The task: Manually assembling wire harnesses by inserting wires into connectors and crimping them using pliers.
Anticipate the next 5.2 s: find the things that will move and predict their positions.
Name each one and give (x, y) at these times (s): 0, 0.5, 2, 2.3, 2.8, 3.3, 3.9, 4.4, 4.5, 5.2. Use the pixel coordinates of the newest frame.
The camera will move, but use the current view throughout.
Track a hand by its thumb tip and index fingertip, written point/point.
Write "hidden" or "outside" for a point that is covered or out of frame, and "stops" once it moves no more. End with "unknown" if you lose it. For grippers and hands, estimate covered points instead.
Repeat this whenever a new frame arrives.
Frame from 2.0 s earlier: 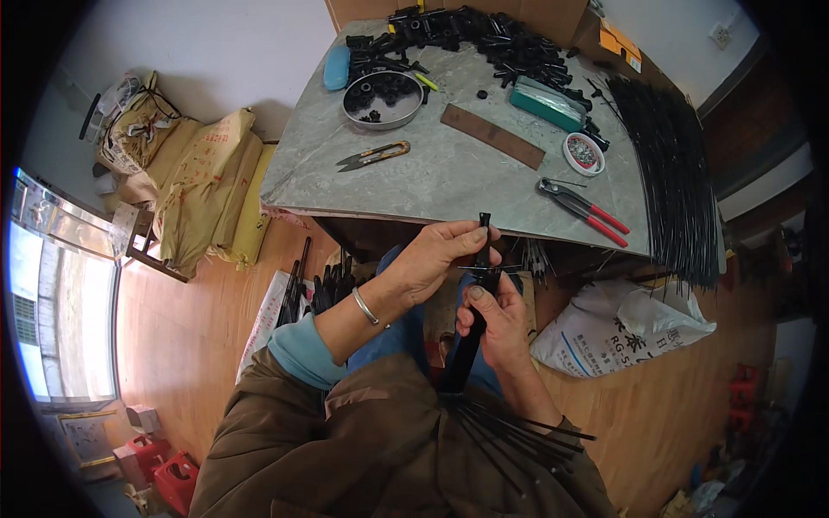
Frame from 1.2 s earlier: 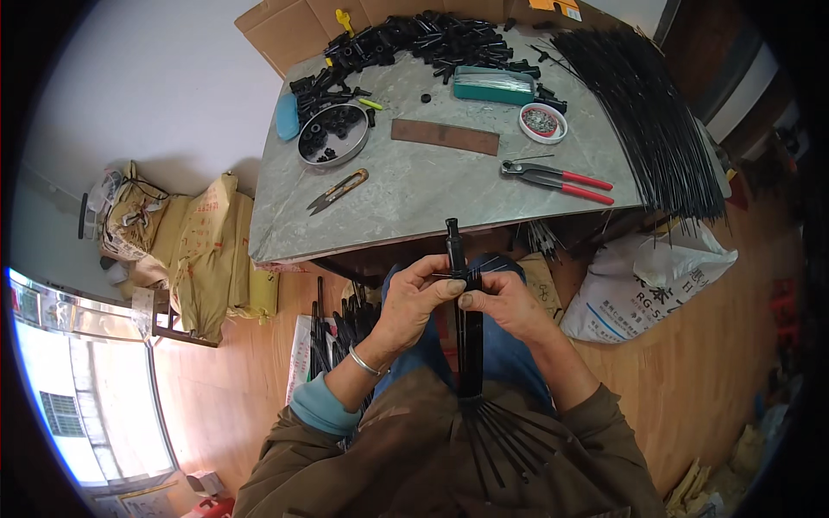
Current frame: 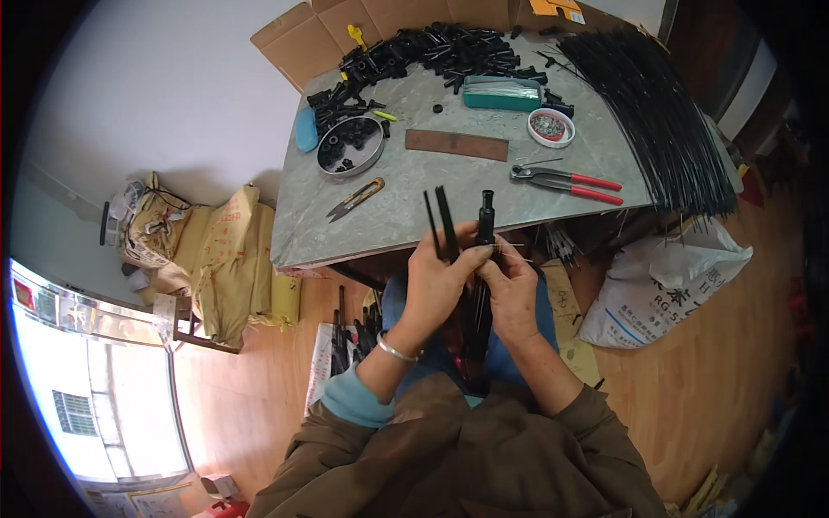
bundle of black ribs with plastic hub: (475, 306) (473, 307) (477, 314) (478, 314) (475, 310) (473, 307) (469, 306) (458, 299) stops
left hand: (485, 252)/(476, 232) (477, 254)/(472, 238) (477, 271)/(484, 256) (487, 277)/(488, 258) (469, 260)/(489, 260) (469, 251)/(494, 263) (466, 251)/(493, 262) (451, 243)/(475, 249) stops
right hand: (479, 256)/(481, 237) (473, 271)/(484, 266) (480, 291)/(490, 297) (478, 292)/(490, 290) (471, 289)/(476, 261) (468, 284)/(465, 256) (468, 281)/(466, 255) (470, 268)/(480, 245) (474, 266)/(487, 247) (498, 259)/(493, 265)

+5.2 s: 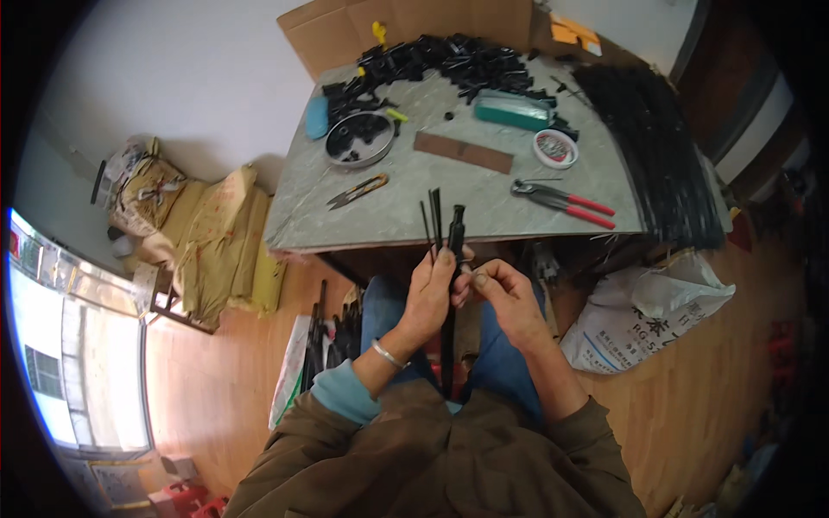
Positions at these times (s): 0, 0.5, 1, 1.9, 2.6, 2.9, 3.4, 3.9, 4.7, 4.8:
bundle of black ribs with plastic hub: (448, 300) (434, 298) (429, 303) (443, 302) (441, 308) (435, 307) (441, 311) (447, 311) stops
red-handled end-cutting pliers: (562, 201) (557, 201) (507, 282) (512, 321) (511, 340) (510, 310) (515, 317) (521, 338) (526, 308) (534, 304)
left hand: (448, 250)/(468, 255) (435, 243)/(453, 265) (436, 243)/(452, 264) (454, 252)/(463, 265) (448, 263)/(462, 276) (433, 257)/(455, 274) (442, 265)/(464, 284) (448, 266)/(471, 291) (460, 259)/(479, 282) (461, 258)/(480, 278)
right hand: (487, 266)/(481, 272) (562, 207)/(571, 203) (523, 297)/(524, 283) (513, 337)/(509, 330) (521, 351)/(515, 347) (521, 341)/(517, 327) (524, 343)/(519, 336) (520, 350)/(501, 348) (535, 330)/(549, 322) (544, 323)/(557, 312)

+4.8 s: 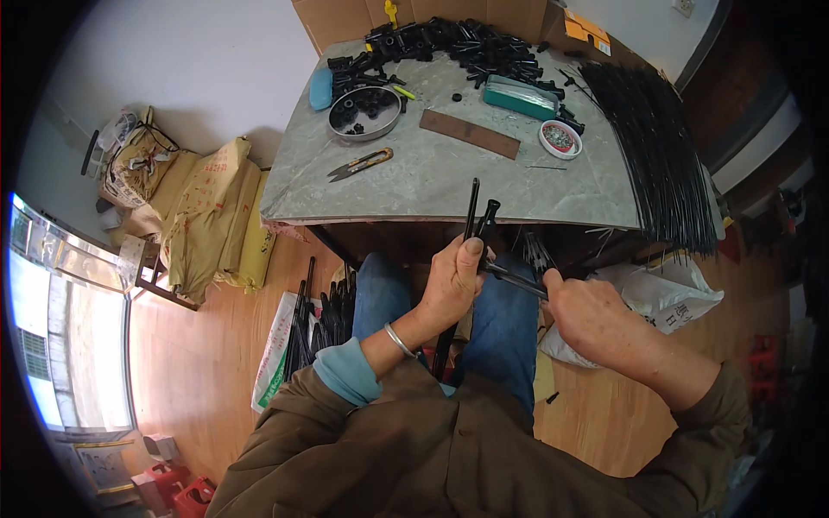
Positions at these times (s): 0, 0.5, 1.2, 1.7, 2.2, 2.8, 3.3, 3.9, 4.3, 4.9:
red-handled end-cutting pliers: (538, 290) (540, 265) (539, 269) (528, 298) (524, 285) (527, 328) (524, 323) (528, 317) (525, 329) (527, 316)
left hand: (471, 237)/(486, 260) (471, 228)/(475, 255) (481, 231)/(477, 254) (486, 235)/(477, 251) (467, 223)/(476, 246) (490, 251)/(484, 259) (463, 237)/(480, 257) (471, 241)/(480, 257) (476, 241)/(482, 259) (474, 232)/(486, 259)
right hand: (547, 310)/(560, 300) (569, 283)/(570, 257) (559, 293)/(560, 263) (523, 314)/(537, 293) (531, 312)/(535, 291) (540, 339)/(540, 339) (533, 346)/(534, 347) (538, 348)/(529, 344) (536, 331)/(538, 350) (539, 337)/(519, 311)

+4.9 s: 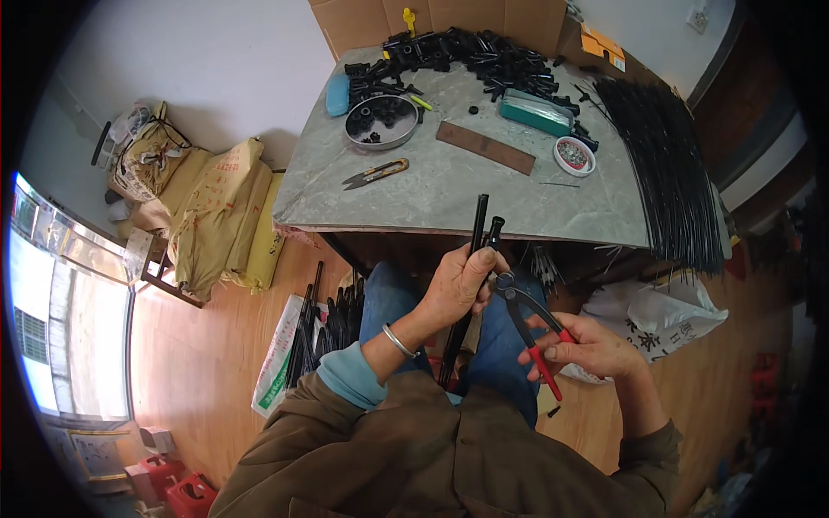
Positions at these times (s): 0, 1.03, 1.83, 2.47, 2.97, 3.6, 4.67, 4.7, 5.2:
bundle of black ribs with plastic hub: (468, 298) (472, 297) (472, 292) (458, 274) (456, 269) (437, 281) (442, 295) stops
red-handled end-cutting pliers: (538, 332) (530, 344) (532, 335) (586, 145) (573, 138) (561, 194) (501, 244) (501, 243) (500, 265)
left hand: (490, 247)/(500, 274) (500, 244)/(509, 276) (492, 239)/(501, 280) (470, 212)/(488, 238) (471, 216)/(486, 244) (448, 229)/(467, 242) stops
right hand: (548, 352)/(529, 326) (527, 369)/(527, 372) (531, 340)/(529, 371) (588, 155)/(594, 151) (576, 149)/(584, 145) (546, 181)/(542, 196) (474, 240)/(465, 250) (473, 242)/(465, 247) (466, 251)/(470, 252)

